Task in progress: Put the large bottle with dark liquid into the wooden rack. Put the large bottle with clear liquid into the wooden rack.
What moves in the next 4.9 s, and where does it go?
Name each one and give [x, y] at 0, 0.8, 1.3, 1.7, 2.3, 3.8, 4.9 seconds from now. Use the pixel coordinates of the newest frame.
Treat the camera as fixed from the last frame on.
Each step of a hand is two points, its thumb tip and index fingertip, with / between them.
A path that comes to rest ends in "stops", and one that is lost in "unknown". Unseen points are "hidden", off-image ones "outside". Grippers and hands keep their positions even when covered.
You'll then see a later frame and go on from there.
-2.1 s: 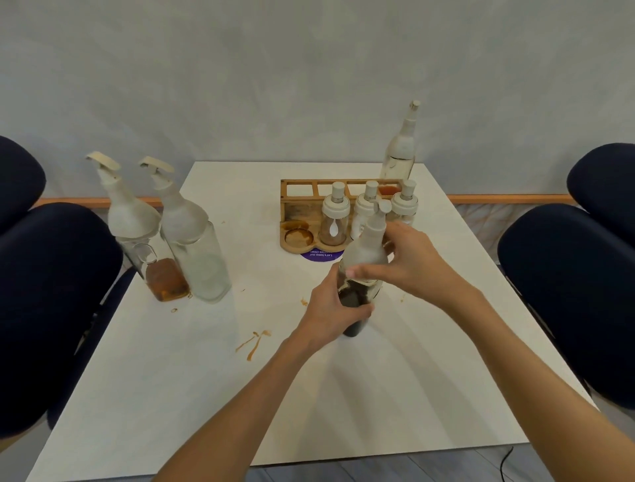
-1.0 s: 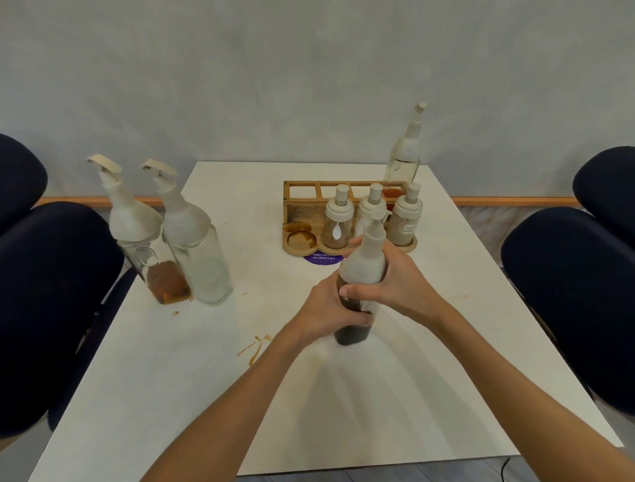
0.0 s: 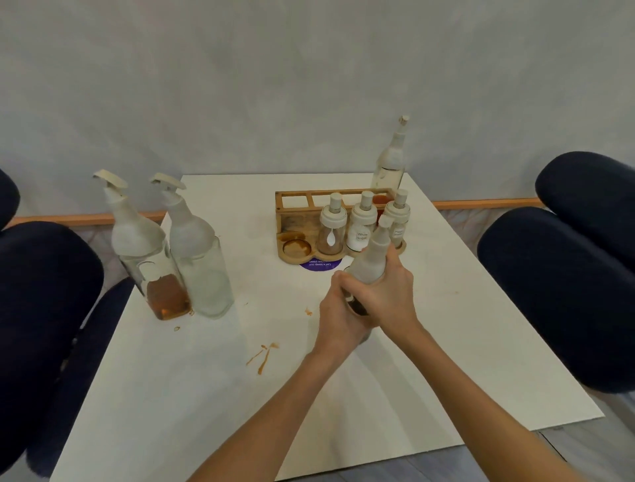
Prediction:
large glass bottle of dark liquid with white spout top: [367, 275] [366, 168] [360, 112] [358, 145] [358, 168] stops
large glass bottle of clear liquid with white spout top: [196, 252] [196, 252] [196, 252] [196, 252] [196, 252] [196, 252] [271, 263]
left hand: [378, 321]/[367, 279] [388, 218]/[359, 166] [378, 141]/[351, 110] [371, 171]/[354, 142] [370, 187]/[355, 159] [277, 230]/[276, 205] [275, 251]/[240, 223]
right hand: [334, 272]/[363, 251] [385, 205]/[380, 170] [374, 129]/[373, 110] [372, 155]/[374, 141] [372, 171]/[374, 168] [278, 236]/[270, 220] [260, 291]/[277, 257]

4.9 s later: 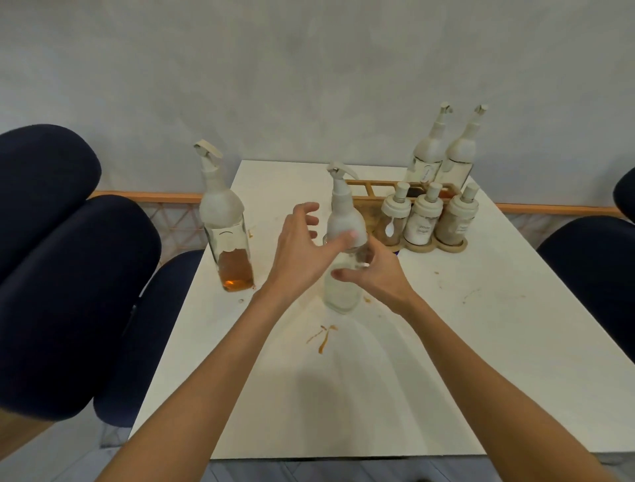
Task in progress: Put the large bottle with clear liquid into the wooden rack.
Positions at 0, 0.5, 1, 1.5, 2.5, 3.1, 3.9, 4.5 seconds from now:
large glass bottle of clear liquid with white spout top: [344, 244] [359, 242] stops
left hand: [357, 229]/[319, 201] [392, 232]/[363, 208] [379, 243]/[370, 208] [375, 275]/[366, 232] stops
right hand: [331, 270]/[347, 239] [344, 275]/[357, 246] [344, 275]/[356, 245] [358, 249]/[355, 215] [351, 237]/[359, 211] [353, 237]/[363, 209] [352, 230]/[366, 215] [339, 246]/[355, 221]

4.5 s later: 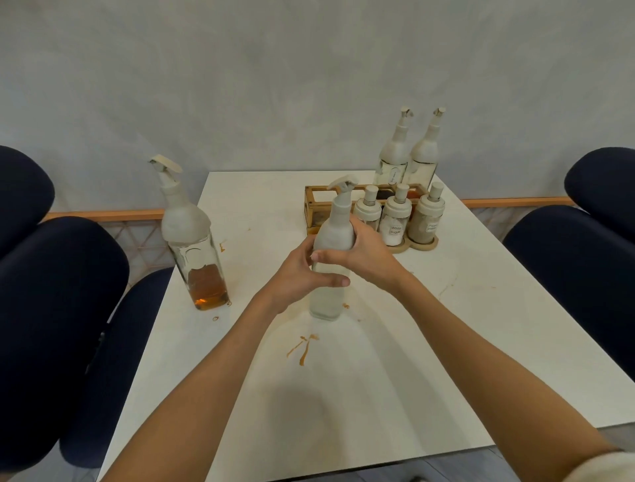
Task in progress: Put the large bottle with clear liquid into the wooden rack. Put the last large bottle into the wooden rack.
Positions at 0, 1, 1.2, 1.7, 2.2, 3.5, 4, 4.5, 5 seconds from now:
large glass bottle of clear liquid with white spout top: [332, 253] [332, 247] [332, 248] [329, 252] [334, 236] [363, 158] stops
left hand: [349, 279]/[334, 238] [347, 272]/[326, 242] [348, 270]/[326, 240] [347, 279]/[323, 247] [347, 264]/[321, 239] [362, 185]/[360, 158] [358, 193]/[352, 173] [337, 159]/[328, 134] [343, 179]/[344, 158]
right hand: [310, 255]/[325, 228] [305, 238]/[331, 225] [305, 237]/[331, 225] [300, 236]/[336, 224] [324, 244]/[334, 206] [363, 167]/[370, 162] [362, 171]/[371, 172] [384, 158]/[381, 156] [360, 180]/[354, 180]

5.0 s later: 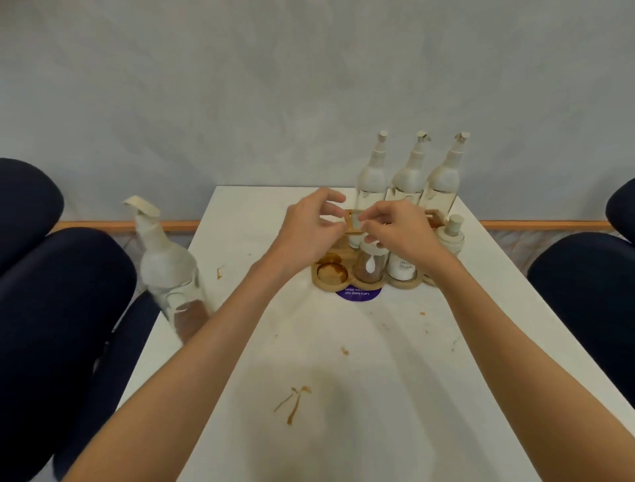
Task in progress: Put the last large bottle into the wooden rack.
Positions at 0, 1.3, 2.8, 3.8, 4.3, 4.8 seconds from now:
large glass bottle of amber liquid with white spout top: [173, 280] [191, 285] [278, 303] stops
left hand: [344, 221]/[346, 197] [224, 314]/[200, 280] [299, 345]/[287, 300] stops
right hand: [364, 220]/[358, 218] [166, 296]/[188, 256] [283, 321]/[276, 273] [277, 314]/[277, 266] [278, 306]/[275, 265] [287, 310]/[281, 260]

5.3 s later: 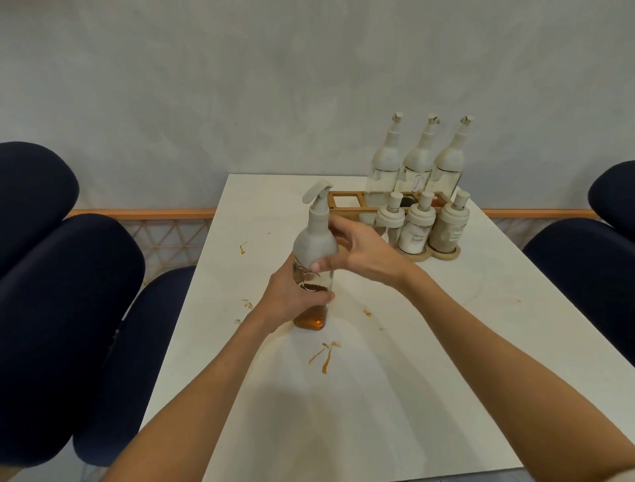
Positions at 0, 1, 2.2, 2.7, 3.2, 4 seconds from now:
right hand: [308, 267]/[310, 229] [293, 271]/[309, 241] [309, 268]/[310, 230] [295, 274]/[307, 232] [297, 271]/[308, 236] [291, 263]/[315, 229]

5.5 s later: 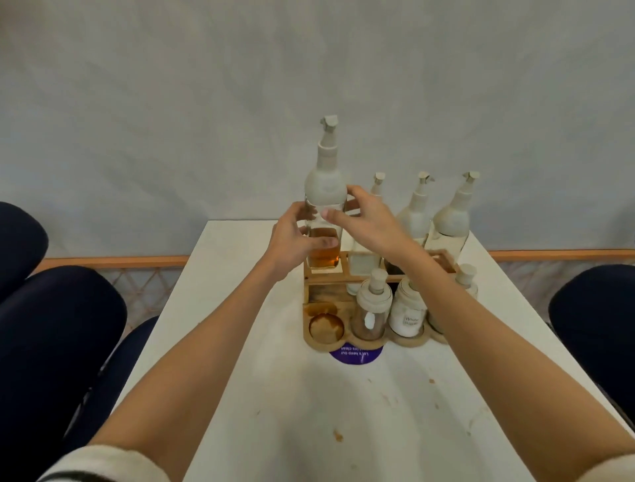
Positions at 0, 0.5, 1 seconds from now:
large glass bottle of amber liquid with white spout top: [325, 199] [328, 223] [328, 238]
left hand: [338, 236]/[316, 206] [342, 259]/[321, 226] [340, 269]/[320, 237]
right hand: [321, 206]/[334, 186] [327, 230]/[335, 218] [329, 242]/[339, 237]

